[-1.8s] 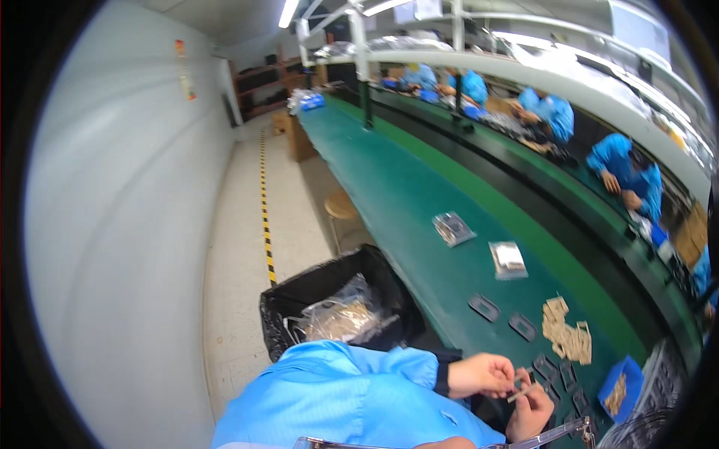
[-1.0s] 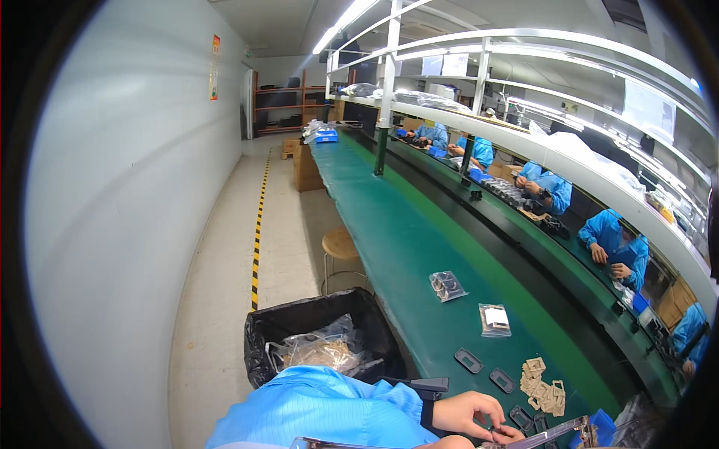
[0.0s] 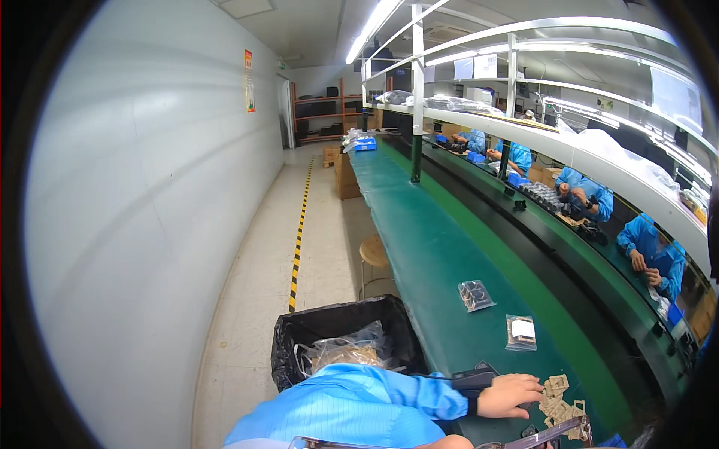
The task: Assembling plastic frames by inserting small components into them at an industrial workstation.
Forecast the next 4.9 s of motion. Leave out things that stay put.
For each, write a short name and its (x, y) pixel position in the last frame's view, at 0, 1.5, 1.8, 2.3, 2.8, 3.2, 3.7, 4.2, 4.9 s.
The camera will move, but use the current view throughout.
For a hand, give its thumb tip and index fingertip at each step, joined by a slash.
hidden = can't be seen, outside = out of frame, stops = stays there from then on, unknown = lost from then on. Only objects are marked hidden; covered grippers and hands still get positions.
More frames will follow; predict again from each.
dark gray plastic frame: hidden (498, 434) (498, 436) (497, 438) (497, 438) (499, 437) (493, 443) (489, 443) (522, 405)
left hand: (519, 424)/(540, 399) (467, 443)/(493, 436) (469, 441)/(489, 435) (468, 438)/(486, 436) outside/(478, 446) outside (490, 436)/(504, 430) (491, 434)/(505, 434) (542, 380)/(549, 379)
right hand: outside outside/(506, 440) outside/(505, 440) outside/(504, 442) outside/(506, 444) outside/(509, 438) (498, 445)/(505, 441) (498, 444)/(506, 439) outside

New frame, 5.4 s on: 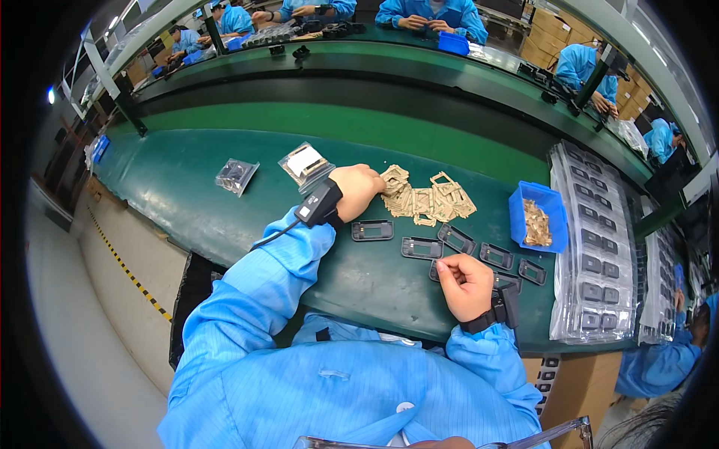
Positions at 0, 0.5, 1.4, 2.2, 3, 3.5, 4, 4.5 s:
thin rectangular adhesive gasket: (389, 183) (446, 261) (518, 285) (541, 251) (530, 248) (528, 244) (553, 234) (544, 250)
left hand: (373, 192)/(379, 187) (421, 273)/(440, 263) (496, 296)/(508, 282) (521, 261)/(532, 254) (521, 247)/(534, 244) (527, 249)/(531, 245) (536, 228)/(544, 221) (539, 248)/(542, 242)
right hand: (439, 266)/(440, 266) (462, 260)/(454, 249) (515, 289)/(505, 285) (549, 256)/(544, 251) (531, 250)/(530, 242) (530, 243)/(531, 231) (540, 257)/(559, 230) (536, 260)/(558, 236)

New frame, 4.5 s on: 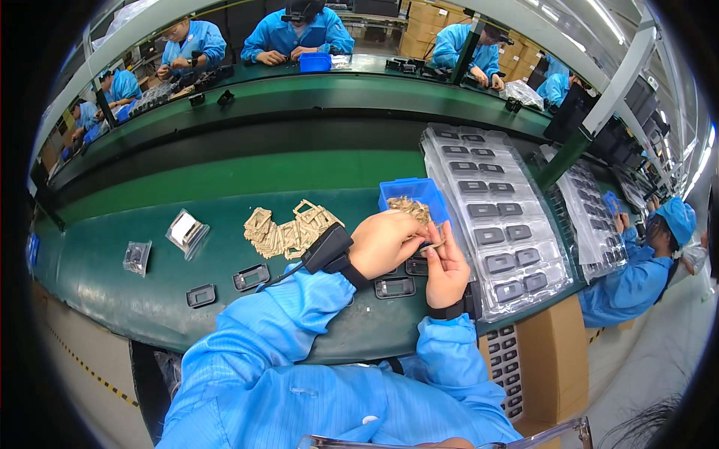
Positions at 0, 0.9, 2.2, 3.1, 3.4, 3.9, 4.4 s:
dark gray plastic frame: (201, 296) (201, 296) (201, 296) (201, 296) (201, 296) (210, 303) (296, 331)
thin rectangular adhesive gasket: (429, 241) (432, 237) (448, 248) (317, 350) (307, 350) (309, 319) (308, 329)
left hand: (420, 242)/(421, 235) (429, 251)/(428, 250) (399, 207)/(399, 195) (306, 364)/(300, 346) (293, 365)/(287, 346) (217, 322)/(209, 293) (282, 350)/(273, 308)
right hand: (426, 252)/(443, 220) (433, 253)/(437, 228) (443, 249)/(447, 249) (331, 367)/(322, 342) (317, 362)/(310, 337) (317, 337)/(317, 305) (318, 336)/(310, 314)

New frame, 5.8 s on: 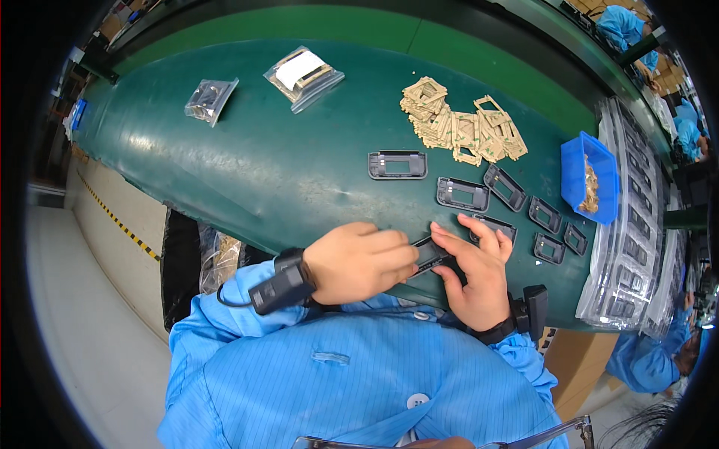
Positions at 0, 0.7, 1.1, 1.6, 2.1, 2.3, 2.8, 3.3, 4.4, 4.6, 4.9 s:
dark gray plastic frame: (425, 255) (420, 256) (426, 254) (514, 238) (595, 152) (593, 154) (622, 168) (607, 176) (613, 198) (615, 202) (616, 185)
left hand: (394, 280)/(413, 269) (412, 239)/(420, 217) (415, 242)/(425, 226) (499, 222)/(510, 201) (592, 135)/(590, 125) (589, 137)/(585, 131) (592, 153)/(591, 144) (602, 153)/(604, 122) (614, 190)/(615, 182) (607, 192)/(606, 178) (607, 176)/(593, 173)
right hand: (440, 269)/(437, 238) (439, 254)/(445, 232) (437, 245)/(444, 234) (522, 236)/(527, 208) (594, 168)/(601, 165) (582, 180)/(597, 171) (616, 186)/(629, 178) (631, 190)/(619, 172) (637, 210)/(621, 193) (640, 212)/(619, 185) (607, 188)/(605, 161)

